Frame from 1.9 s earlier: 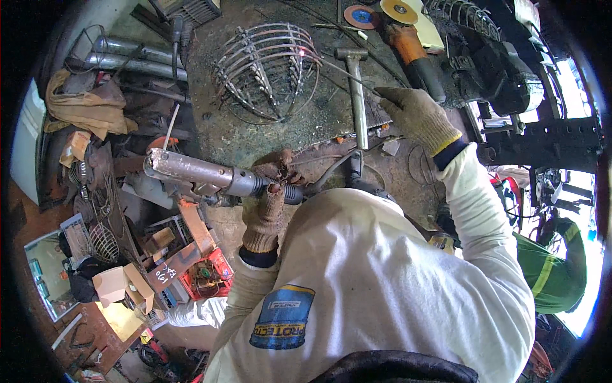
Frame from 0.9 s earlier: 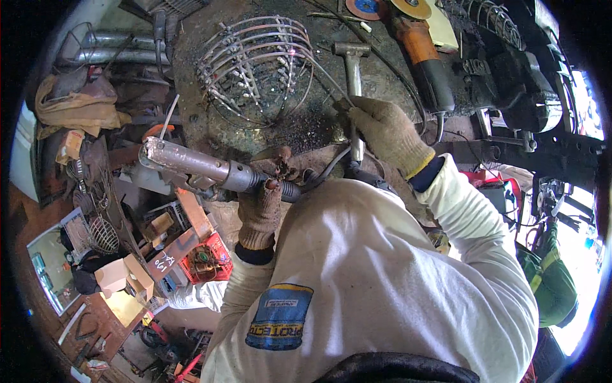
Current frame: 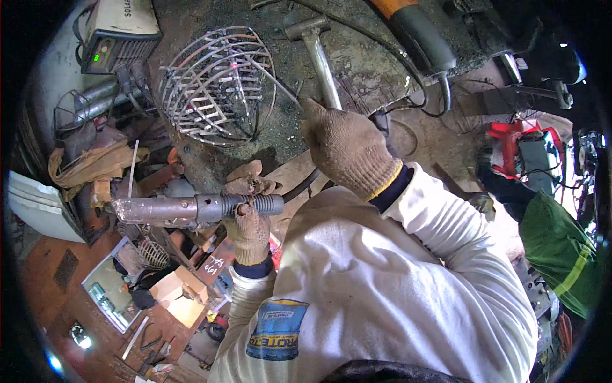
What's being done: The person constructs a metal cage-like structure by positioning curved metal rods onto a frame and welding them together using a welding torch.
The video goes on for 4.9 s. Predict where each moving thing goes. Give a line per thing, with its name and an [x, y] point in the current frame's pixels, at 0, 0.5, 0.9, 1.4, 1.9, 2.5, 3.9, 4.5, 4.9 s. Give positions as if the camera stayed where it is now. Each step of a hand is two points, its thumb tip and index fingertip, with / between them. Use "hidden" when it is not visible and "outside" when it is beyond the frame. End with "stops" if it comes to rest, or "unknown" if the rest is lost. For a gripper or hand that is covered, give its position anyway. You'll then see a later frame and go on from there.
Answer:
welding electrode holder: [196, 209] [220, 183] [220, 186] [196, 184] [184, 218] [196, 230] [578, 98] [572, 86] [568, 85]
thin curved metal rod: [279, 84] [273, 84] [276, 84] [309, 84] [321, 43] hidden [290, 171] [283, 176] [276, 181]
left hand: [249, 209]/[248, 184] [247, 200]/[244, 179] [251, 209]/[243, 181] [254, 199]/[247, 183] [255, 204]/[254, 184] [270, 211]/[274, 188] [274, 196]/[265, 179] [278, 194]/[273, 178] [272, 200]/[268, 185]
right hand: [312, 135]/[312, 112] [314, 135]/[311, 99] [314, 137]/[316, 107] [359, 138]/[349, 110] [366, 96]/[355, 66] [319, 115]/[315, 76] [562, 67]/[571, 89] [562, 74]/[571, 89] [558, 72]/[570, 87]

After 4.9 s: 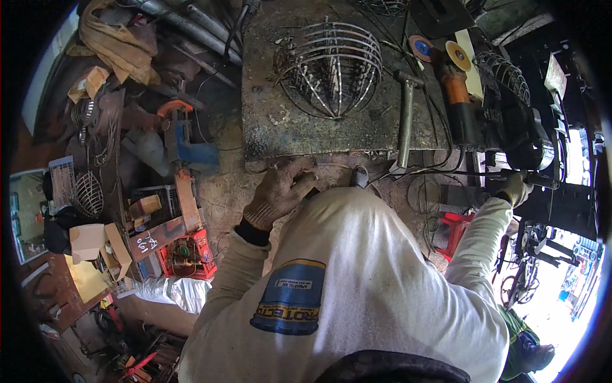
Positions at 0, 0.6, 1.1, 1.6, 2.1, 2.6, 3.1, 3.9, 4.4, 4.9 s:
thin curved metal rod: [325, 165] [321, 165] [325, 130] [329, 96] [331, 65] [335, 66] [335, 72] [342, 68] [334, 65] [333, 65]
left hand: [315, 179]/[311, 166] [312, 173]/[310, 161] [304, 138]/[300, 127] [298, 129]/[296, 119] [288, 110]/[281, 85] [289, 96]/[284, 81] [285, 91]/[282, 86] [282, 90]/[276, 84] stops
right hand: [525, 169]/[530, 181] [492, 169]/[504, 185] [410, 128]/[429, 104] [389, 124]/[397, 107] [395, 119]/[407, 109] [360, 120]/[370, 109] [336, 123]/[348, 122] [332, 122]/[344, 118] [332, 123]/[344, 118] [338, 122]/[346, 118]

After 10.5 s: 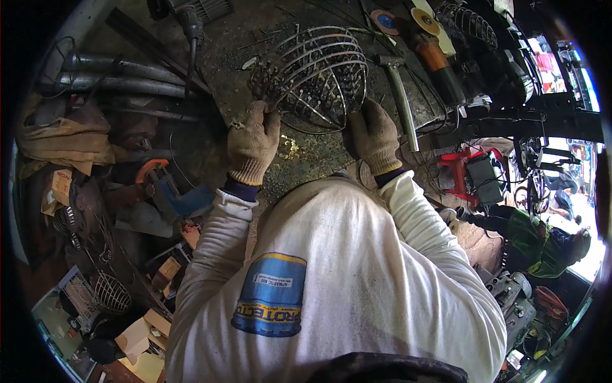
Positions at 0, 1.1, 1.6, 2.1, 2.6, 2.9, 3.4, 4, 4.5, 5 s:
thin curved metal rod: [317, 73] [315, 72] [315, 72] [300, 64] [270, 71] [264, 71] [270, 71] [275, 70] [266, 72] [267, 74]
metal-handled hammer: [401, 101] [401, 101] [401, 101] [401, 101] [401, 101] [401, 101] [396, 93] [408, 73] [416, 80] [416, 80]
left hand: [276, 114]/[267, 108] [275, 113]/[265, 106] [272, 114]/[266, 107] [260, 115]/[251, 112] [246, 121]/[231, 118] [245, 123]/[230, 121] [251, 130]/[236, 125] [257, 127]/[241, 122] [253, 129]/[237, 126] [253, 130]/[239, 125]
right hand: [354, 112]/[357, 107] [353, 112]/[358, 105] [351, 114]/[356, 106] [344, 117]/[352, 103] [342, 134]/[346, 104] [343, 138]/[343, 105] [394, 124]/[392, 98] [416, 93]/[417, 79] [374, 81]/[371, 75] [363, 69]/[360, 62]

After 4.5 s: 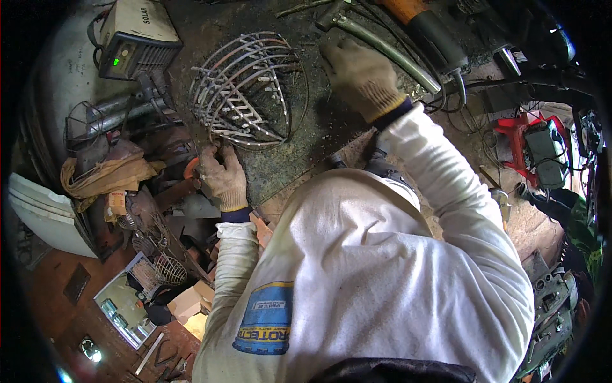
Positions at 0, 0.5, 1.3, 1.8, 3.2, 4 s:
left hand: [227, 147]/[214, 148] [227, 148]/[217, 146] [330, 112]/[327, 108] [324, 105]/[315, 99] [311, 148]/[302, 134] [310, 153]/[303, 139]
right hand: [329, 63]/[331, 55] [319, 50]/[318, 41] [339, 116]/[338, 101] [368, 108]/[363, 92] [335, 54]/[344, 46] [318, 52]/[307, 44]

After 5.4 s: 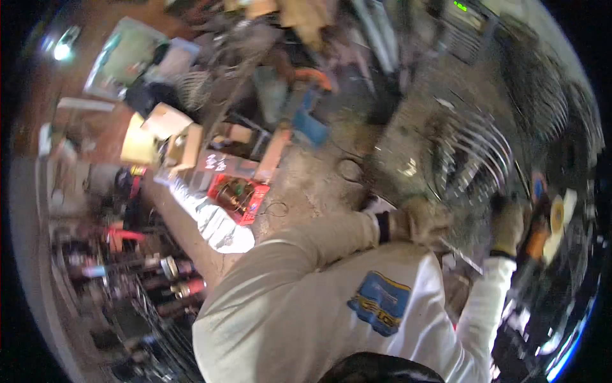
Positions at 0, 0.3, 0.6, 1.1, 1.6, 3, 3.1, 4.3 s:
left hand: [440, 233]/[450, 219] [432, 228]/[443, 219] stops
right hand: [497, 205]/[500, 199] [491, 208]/[492, 207] [493, 215]/[495, 204] [482, 200]/[485, 196] [479, 194]/[484, 193] stops

